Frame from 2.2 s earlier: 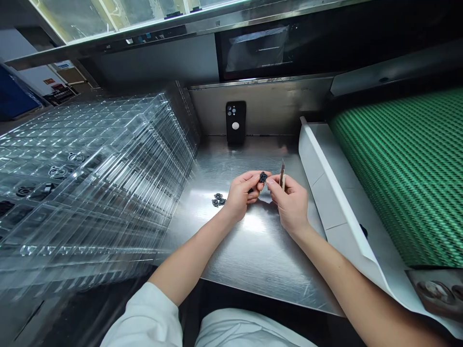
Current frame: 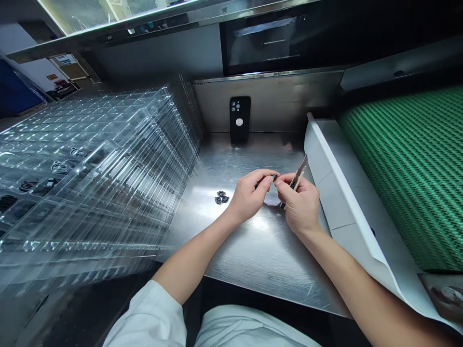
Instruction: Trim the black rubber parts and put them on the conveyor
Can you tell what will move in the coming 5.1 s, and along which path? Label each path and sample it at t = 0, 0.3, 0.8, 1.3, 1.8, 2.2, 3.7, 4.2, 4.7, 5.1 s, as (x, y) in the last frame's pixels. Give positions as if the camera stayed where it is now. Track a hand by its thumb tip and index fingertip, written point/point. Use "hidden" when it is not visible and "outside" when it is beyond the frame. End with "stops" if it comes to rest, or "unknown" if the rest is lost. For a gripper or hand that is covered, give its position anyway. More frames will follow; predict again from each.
craft knife: (298, 176) (298, 177) (299, 175) (291, 178) (288, 176) (289, 181) hidden hidden hidden (274, 185)
small black rubber part: (275, 177) (273, 176) (269, 174) (268, 175) (270, 175) (256, 177) hidden hidden hidden hidden
left hand: (272, 177)/(280, 177) (274, 174)/(280, 177) (271, 172)/(277, 173) (270, 172)/(276, 174) (272, 172)/(276, 174) (260, 168)/(260, 173) unknown

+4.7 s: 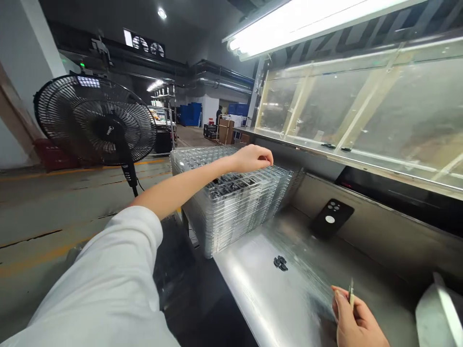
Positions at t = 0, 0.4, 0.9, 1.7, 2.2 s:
craft knife: hidden (355, 302) (352, 306) (360, 311) (365, 311)
bunch of black rubber parts: (281, 262) (282, 263) (283, 264) (296, 261) (338, 291)
left hand: (268, 165)/(271, 168) (311, 274)/(300, 271) (293, 274)/(282, 261) (309, 273)/(301, 268) (361, 285)/(341, 277)

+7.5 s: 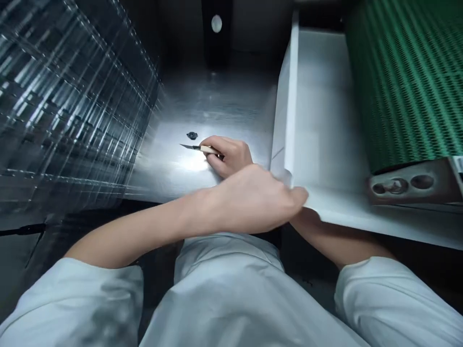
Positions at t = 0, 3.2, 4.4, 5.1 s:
craft knife: (204, 149) hidden (222, 134) (257, 102)
bunch of black rubber parts: hidden hidden (190, 128) (239, 107)
left hand: (279, 197)/(276, 201) (266, 143)/(294, 120) (198, 130)/(193, 129) (246, 111)/(239, 109)

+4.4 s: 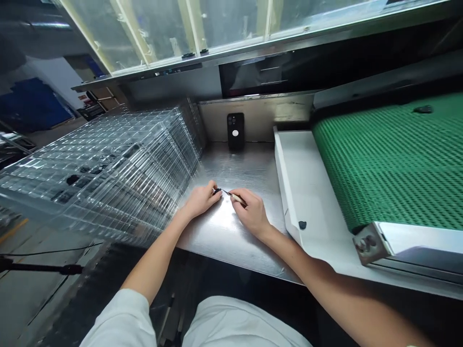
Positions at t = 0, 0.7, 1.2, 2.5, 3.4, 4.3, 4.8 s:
craft knife: (236, 198) (258, 178) (260, 184) (260, 181) (257, 182) (252, 191) (249, 196)
bunch of black rubber parts: (216, 191) (247, 181) (243, 183) (247, 179) (249, 180) (244, 186) (241, 190)
left hand: (221, 193)/(218, 192) (252, 183)/(248, 181) (250, 187)/(247, 182) (246, 176)/(254, 178) (245, 177)/(253, 180) unknown
right hand: (234, 198)/(228, 197) (252, 180)/(254, 174) (247, 182)/(249, 180) (248, 180)/(253, 176) (246, 183)/(247, 178) unknown

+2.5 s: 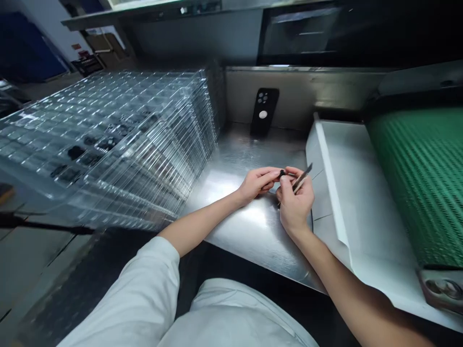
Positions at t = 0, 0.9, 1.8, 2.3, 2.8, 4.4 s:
craft knife: (300, 179) (294, 179) (288, 190) (285, 196) (279, 190) (294, 185)
bunch of black rubber parts: (281, 174) (282, 176) (275, 182) (271, 185) (271, 183) (275, 179)

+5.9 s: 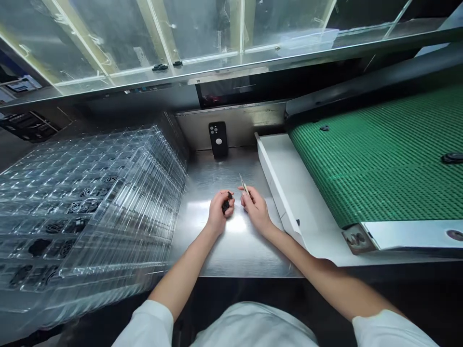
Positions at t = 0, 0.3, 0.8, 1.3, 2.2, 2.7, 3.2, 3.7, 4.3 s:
craft knife: (246, 189) (237, 201) (237, 201) (238, 201) (238, 200) (241, 196) hidden hidden hidden
left hand: (230, 194)/(231, 195) (223, 195)/(226, 195) (223, 193)/(228, 194) (221, 194)/(226, 193) (221, 192)/(224, 194) (239, 203)/(239, 204) (282, 206)/(296, 202) (319, 117)/(297, 124) (306, 120)/(299, 122)
right hand: (243, 194)/(238, 190) (236, 201)/(235, 205) (233, 200)/(237, 207) (233, 201)/(238, 207) (238, 199)/(240, 206) (243, 197)/(241, 204) unknown

